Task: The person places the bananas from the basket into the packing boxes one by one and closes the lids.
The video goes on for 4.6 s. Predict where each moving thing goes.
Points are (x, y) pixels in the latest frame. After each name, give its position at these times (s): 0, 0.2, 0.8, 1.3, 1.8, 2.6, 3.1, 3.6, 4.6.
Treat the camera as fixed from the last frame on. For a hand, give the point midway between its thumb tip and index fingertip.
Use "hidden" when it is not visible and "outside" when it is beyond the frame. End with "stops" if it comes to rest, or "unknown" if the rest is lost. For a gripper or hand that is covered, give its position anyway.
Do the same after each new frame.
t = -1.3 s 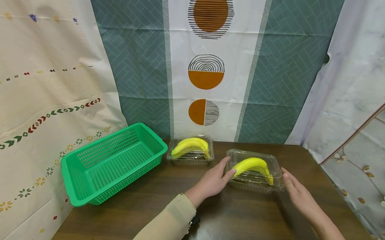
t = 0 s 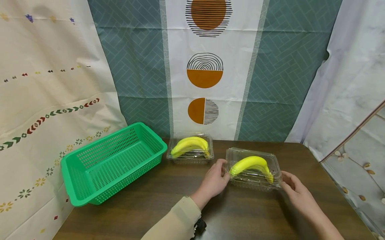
left hand: (226, 169) (226, 169) (225, 173) (225, 179) (224, 179) (224, 179) (224, 180) (225, 180) (229, 170)
right hand: (279, 175) (280, 176) (279, 183) (278, 187) (280, 187) (281, 188) (281, 187) (281, 187) (273, 176)

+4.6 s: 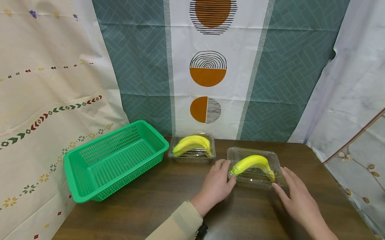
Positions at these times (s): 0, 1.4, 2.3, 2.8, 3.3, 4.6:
clear plastic box with banana: (254, 167) (254, 167) (250, 159) (247, 155) (244, 151) (240, 148)
left hand: (231, 169) (245, 181) (241, 172) (239, 166) unknown
right hand: (276, 176) (266, 183) (261, 172) (258, 165) (255, 161) (250, 157)

